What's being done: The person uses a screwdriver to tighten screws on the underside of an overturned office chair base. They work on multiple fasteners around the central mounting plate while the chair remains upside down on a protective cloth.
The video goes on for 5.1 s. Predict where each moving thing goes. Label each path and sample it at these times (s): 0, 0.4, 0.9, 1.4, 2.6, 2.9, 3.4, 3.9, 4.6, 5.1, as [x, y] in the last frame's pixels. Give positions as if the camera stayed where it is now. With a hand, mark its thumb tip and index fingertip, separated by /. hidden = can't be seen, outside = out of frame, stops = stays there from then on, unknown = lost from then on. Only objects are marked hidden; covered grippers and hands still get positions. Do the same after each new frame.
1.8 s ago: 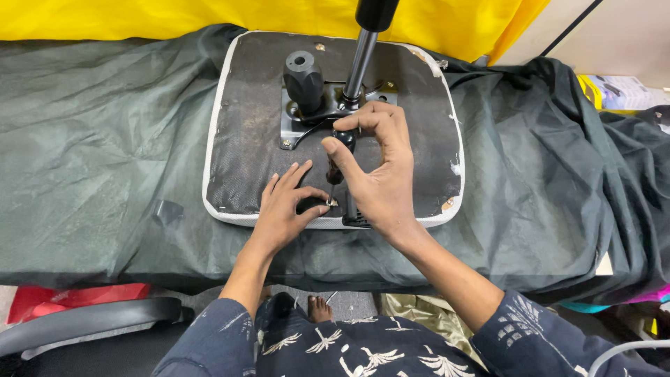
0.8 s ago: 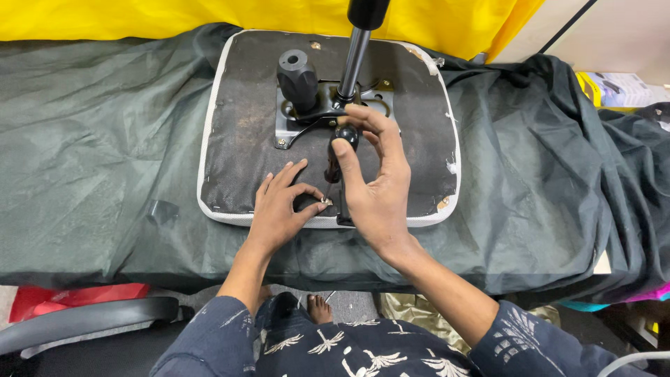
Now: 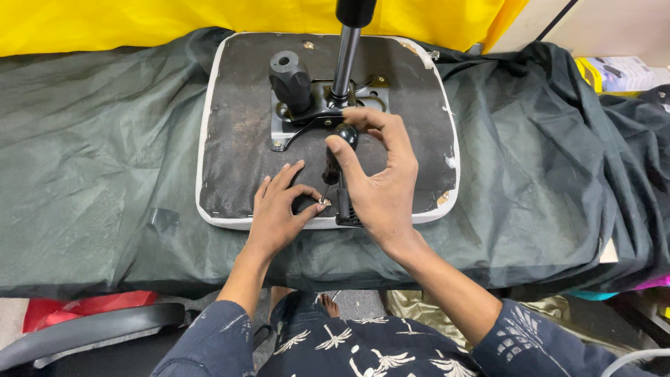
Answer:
right hand: [333, 141]/[348, 118] [330, 145]/[341, 123] [337, 150]/[341, 125] [329, 153]/[340, 131] [329, 149]/[332, 122] [315, 147]/[327, 127] [324, 144]/[333, 126] [317, 148]/[326, 132] [314, 154]/[326, 132] [319, 150]/[332, 125]

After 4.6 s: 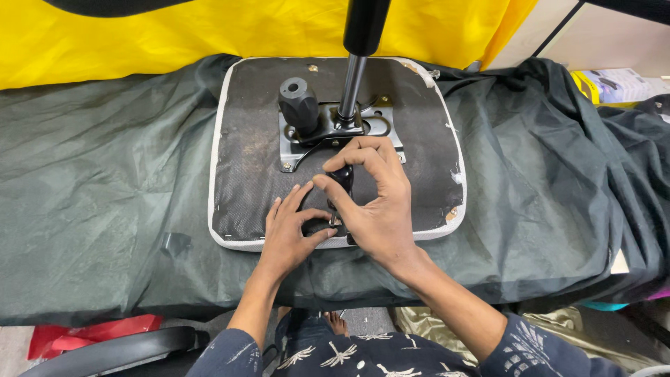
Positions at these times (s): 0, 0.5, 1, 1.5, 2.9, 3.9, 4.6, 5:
black-handled screwdriver: [336, 196] [334, 192] [335, 187] [341, 179] [343, 192] [340, 202] [341, 195] [345, 194]
right hand: [323, 179]/[335, 158] [328, 175]/[340, 151] [337, 172]/[343, 155] [347, 161]/[354, 142] [352, 172]/[363, 154] [340, 186]/[356, 168] [357, 187]/[354, 163] [352, 186]/[363, 158]

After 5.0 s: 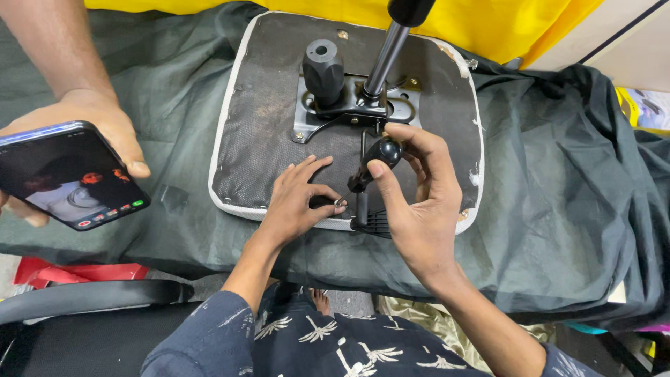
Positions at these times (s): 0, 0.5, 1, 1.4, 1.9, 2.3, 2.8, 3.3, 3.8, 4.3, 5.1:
black-handled screwdriver: [366, 172] [415, 154] [412, 175] [399, 174] [396, 168] [398, 163] [378, 153] [364, 156] [363, 159] [363, 158] [357, 158]
right hand: [375, 165]/[395, 134] [465, 136]/[474, 125] [470, 151]/[475, 138] [428, 164]/[449, 140] [419, 158]/[436, 131] [422, 148]/[440, 128] [400, 125]/[412, 104] [371, 145]/[383, 114] [372, 146]/[385, 113] [372, 145]/[381, 114] [363, 145]/[367, 110]

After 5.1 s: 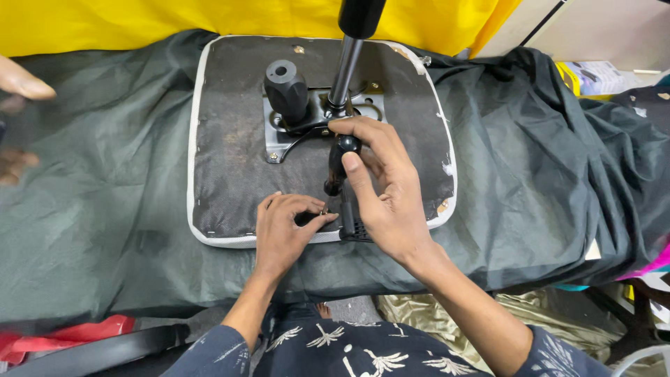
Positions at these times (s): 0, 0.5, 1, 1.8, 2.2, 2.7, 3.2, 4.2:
black-handled screwdriver: [336, 174] [330, 168] [331, 170] [361, 159] [337, 187] [299, 192] [262, 178] [257, 166]
silver screw: [323, 212] [317, 208] [323, 217] [336, 221] [265, 222] [174, 224] [78, 225] hidden
left hand: [327, 216]/[316, 214] [333, 214]/[319, 213] [327, 223]/[323, 213] [326, 213]/[316, 214] [248, 209]/[251, 199] [218, 219]/[222, 210] [123, 190]/[134, 184] [121, 173]/[124, 171]
right hand: [340, 160]/[338, 127] [341, 158]/[344, 129] [336, 149]/[329, 121] [370, 129]/[387, 103] [359, 184]/[377, 172] [318, 207]/[333, 192] [276, 195]/[292, 184] [274, 186]/[285, 176]

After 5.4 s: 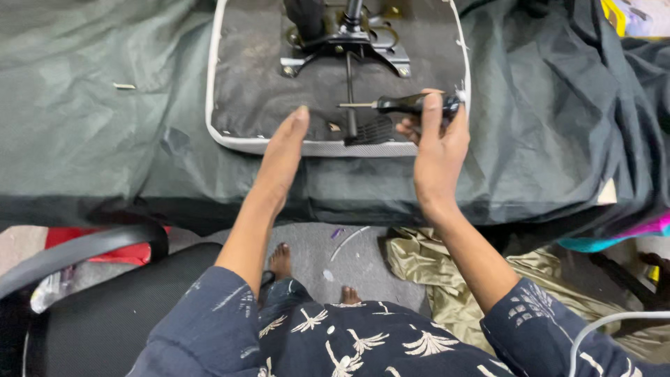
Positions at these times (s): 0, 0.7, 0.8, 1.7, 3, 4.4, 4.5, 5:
black-handled screwdriver: [403, 105] [496, 94] [521, 92] [508, 80] [529, 71] [530, 55] [526, 51] [522, 44]
left hand: [306, 119]/[295, 115] [388, 153]/[370, 132] [397, 146]/[380, 126] [444, 124]/[436, 109] [454, 125]/[447, 118] [478, 121]/[472, 112] stops
right hand: [435, 101]/[428, 98] [537, 87]/[529, 81] [549, 80]/[543, 76] [521, 72]/[539, 55] [531, 62]/[547, 29] [534, 28]/[534, 16] [531, 24]/[537, 3] [532, 26]/[545, 2]

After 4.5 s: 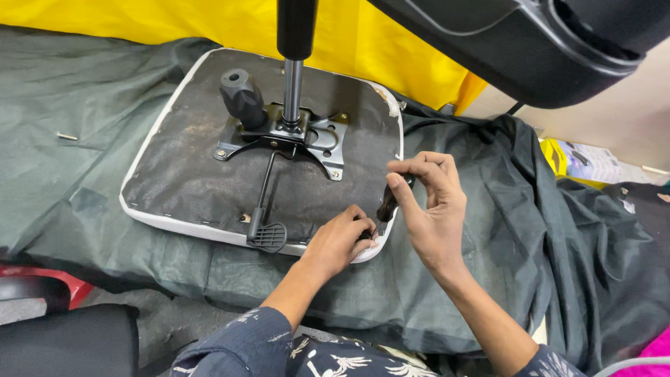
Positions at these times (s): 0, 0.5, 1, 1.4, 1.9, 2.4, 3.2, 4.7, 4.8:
black-handled screwdriver: [388, 203] [387, 195] [384, 190] [384, 197] [391, 196] [387, 199] [382, 197] [384, 203] [388, 201]
right hand: [393, 180]/[397, 163] [397, 181]/[406, 163] [398, 179]/[408, 157] [394, 182]/[406, 166] [407, 180]/[418, 170] [402, 178]/[406, 170] [392, 187]/[397, 172] [396, 188]/[409, 174] [403, 192]/[411, 176]

